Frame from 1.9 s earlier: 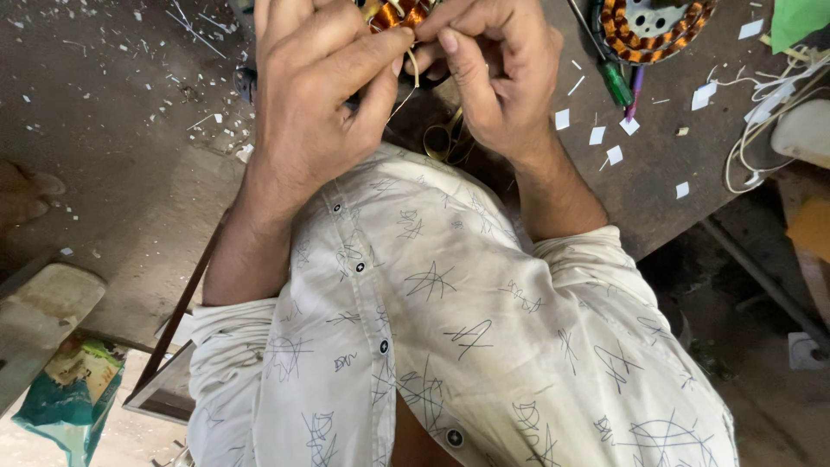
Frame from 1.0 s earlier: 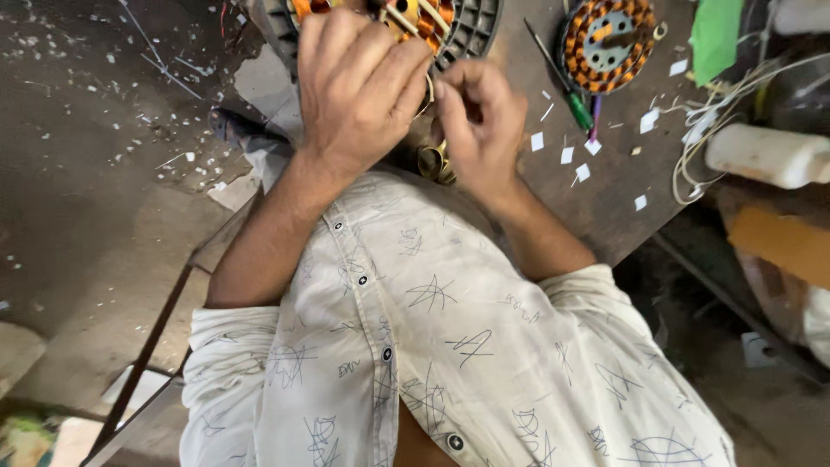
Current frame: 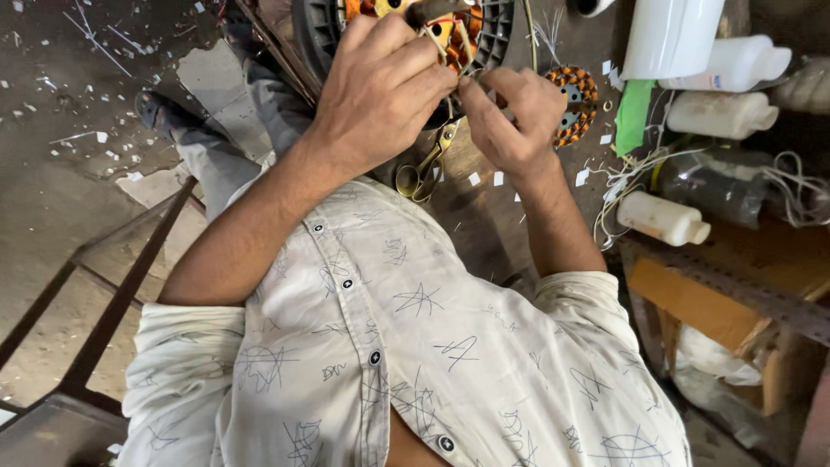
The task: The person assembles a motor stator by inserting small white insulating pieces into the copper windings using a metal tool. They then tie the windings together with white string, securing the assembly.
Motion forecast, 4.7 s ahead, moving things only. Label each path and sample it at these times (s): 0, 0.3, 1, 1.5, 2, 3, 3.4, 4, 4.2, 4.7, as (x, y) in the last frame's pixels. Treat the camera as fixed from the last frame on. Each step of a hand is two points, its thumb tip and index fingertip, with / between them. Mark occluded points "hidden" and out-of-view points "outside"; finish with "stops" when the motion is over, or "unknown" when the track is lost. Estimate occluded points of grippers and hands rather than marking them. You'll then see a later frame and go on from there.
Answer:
copper-wound motor stator with sleeved leads: (418, 23) (415, 31) (427, 47) (431, 49) (431, 61) (427, 60) (432, 58) stops
thin copper lead wire with cream sleeve: (458, 86) (452, 94) (445, 99) (446, 106) (445, 111) (449, 106) (453, 115) (458, 114) (452, 111) (452, 106)
left hand: (445, 90)/(441, 82) (442, 92)/(438, 86) (422, 100)/(422, 92) (423, 99)/(421, 95) (417, 109)/(418, 102) (421, 108)/(417, 105) (423, 104)/(423, 100) (421, 113)/(416, 107) stops
right hand: (468, 81)/(470, 81) (467, 93)/(468, 99) (458, 104)/(463, 102) (463, 99)/(464, 96) (460, 99)/(463, 96) (470, 101)/(470, 94) (480, 101)/(468, 109) (491, 106)/(483, 107) (464, 109)/(474, 97) (455, 107)/(465, 95)

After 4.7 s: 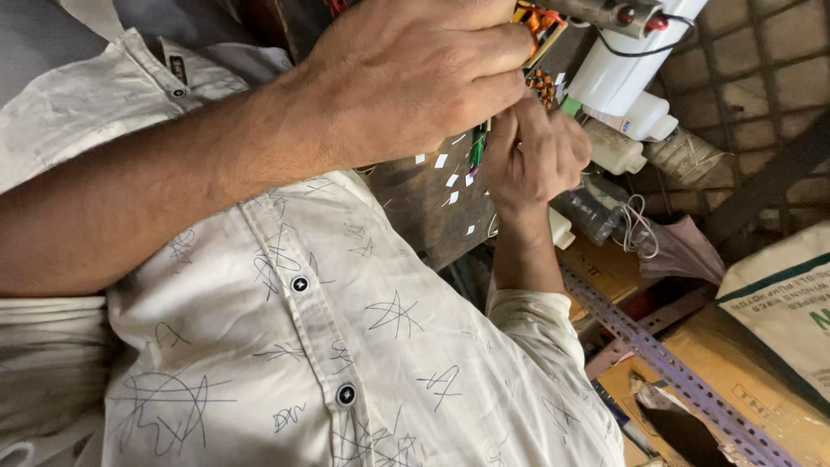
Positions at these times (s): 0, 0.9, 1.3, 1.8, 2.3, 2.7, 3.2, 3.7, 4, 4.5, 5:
copper-wound motor stator with sleeved leads: (537, 26) (538, 20) (540, 21) (542, 21) (546, 22) (545, 28) (550, 31) (555, 34) (554, 40) stops
thin copper lead wire with cream sleeve: (515, 99) (524, 95) (522, 94) (526, 90) (528, 99) (525, 98) (529, 105) stops
left hand: (485, 91)/(469, 84) (492, 98)/(473, 86) (498, 94)/(484, 85) (497, 94)/(477, 90) (502, 95)/(487, 87) (502, 94)/(479, 86) (495, 99)/(490, 85) (503, 107)/(485, 89) (504, 101)/(490, 92) (504, 100)/(487, 91) (514, 108)/(499, 96)
right hand: (512, 98)/(526, 87) (533, 111)/(530, 92) (533, 112)/(510, 104) (536, 113)/(519, 97) (524, 115)/(515, 105) (542, 106)/(514, 117) (539, 112)/(517, 101) (541, 117)/(513, 110) (524, 117)/(516, 102) (541, 116)/(519, 115) (535, 116)/(513, 124)

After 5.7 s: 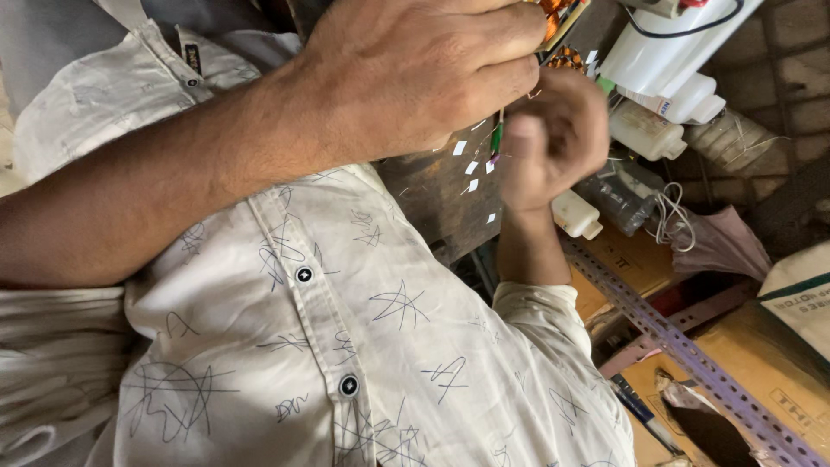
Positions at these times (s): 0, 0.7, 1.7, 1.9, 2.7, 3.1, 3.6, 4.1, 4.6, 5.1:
copper-wound motor stator with sleeved leads: (554, 13) (556, 20) (560, 18) (560, 13) (560, 17) (558, 24) (507, 9) outside outside outside
thin copper lead wire with cream sleeve: (534, 91) (536, 93) (534, 95) (530, 96) (535, 96) (544, 88) (516, 80) (633, 29) stops
thin copper lead wire with red end: hidden hidden hidden hidden hidden hidden (465, 65) (477, 63) (508, 63) (537, 65)
left hand: (501, 74)/(483, 69) (498, 76)/(486, 72) (500, 78)/(492, 70) (508, 84)/(493, 77) (500, 78)/(491, 73) (495, 75)/(480, 72) (430, 75)/(480, 44) (422, 36)/(472, 17) (466, 47)/(499, 54) (508, 46)/(525, 33)
right hand: (542, 103)/(539, 83) (536, 101)/(541, 91) (524, 101)/(539, 87) (549, 109)/(524, 98) (528, 102)/(534, 87) (558, 108)/(545, 94) (476, 92)/(503, 90) (442, 77)/(472, 74) (476, 72)/(490, 83) (496, 77)/(525, 67)

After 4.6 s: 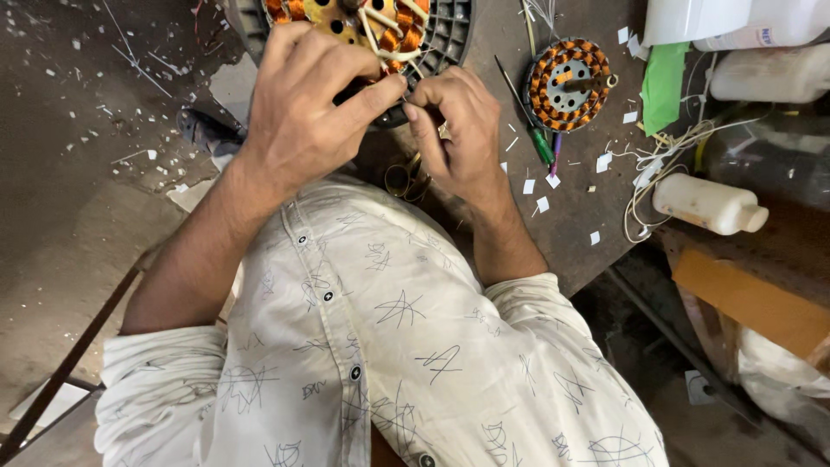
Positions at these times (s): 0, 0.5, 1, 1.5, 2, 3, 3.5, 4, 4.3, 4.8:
copper-wound motor stator with sleeved leads: (350, 19) (353, 10) outside (362, 21) (362, 22) (367, 15) stops
thin copper lead wire with red end: (399, 88) (435, 78) (445, 66) (445, 67) (448, 61) (450, 59) (465, 49) (457, 61) (451, 60) (457, 55)
left hand: (368, 93)/(388, 86) (404, 77)/(409, 64) (419, 67)/(426, 57) (426, 62)/(428, 66) (435, 69)/(427, 65) (426, 66)/(429, 55) (430, 64)/(433, 57) (428, 70)/(429, 60) (429, 65)/(431, 55) (429, 61)/(427, 57)
right hand: (413, 106)/(424, 109) (443, 102)/(454, 84) (462, 78)/(467, 80) (474, 60)/(482, 65) (469, 52)/(481, 55) (458, 70)/(468, 75) (479, 47)/(495, 35) (463, 83)/(470, 76) (465, 48)/(468, 46) (480, 50)/(487, 38)

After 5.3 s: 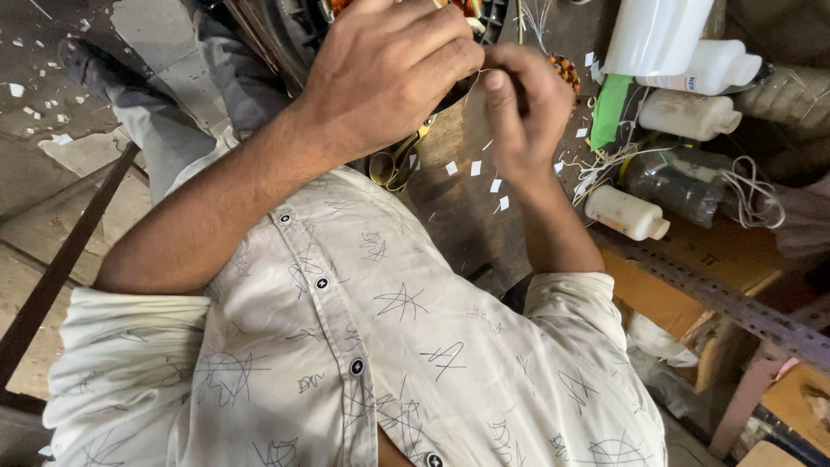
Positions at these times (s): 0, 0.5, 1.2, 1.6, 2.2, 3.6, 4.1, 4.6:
right hand: (496, 67)/(492, 64) (505, 66)/(499, 60) (488, 61)/(493, 60) (489, 67)/(485, 61) (495, 70)/(489, 67) (510, 60)/(497, 53) (506, 69)/(492, 79) (514, 73)/(492, 71)

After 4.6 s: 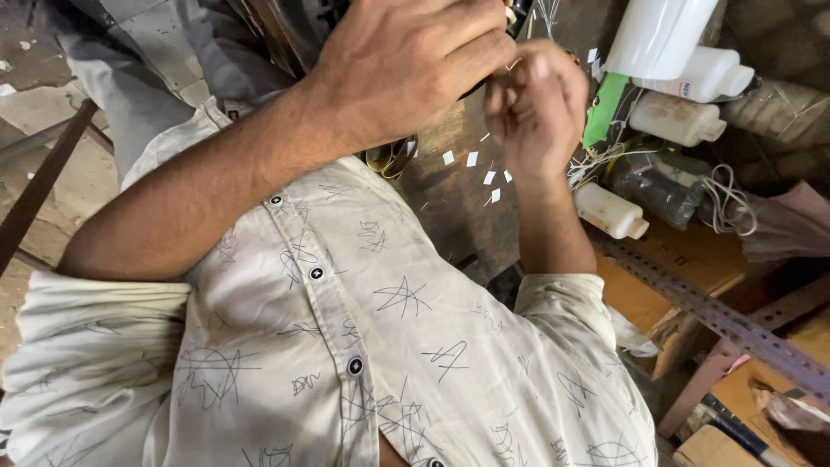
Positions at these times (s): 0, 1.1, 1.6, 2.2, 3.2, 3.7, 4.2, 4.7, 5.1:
right hand: (535, 68)/(510, 64) (508, 72)/(523, 58) (523, 71)/(513, 64) (520, 69)/(499, 82) (536, 62)/(511, 78) (512, 67)/(535, 63) (542, 73)/(514, 78) (534, 70)/(509, 76) (534, 70)/(515, 79)

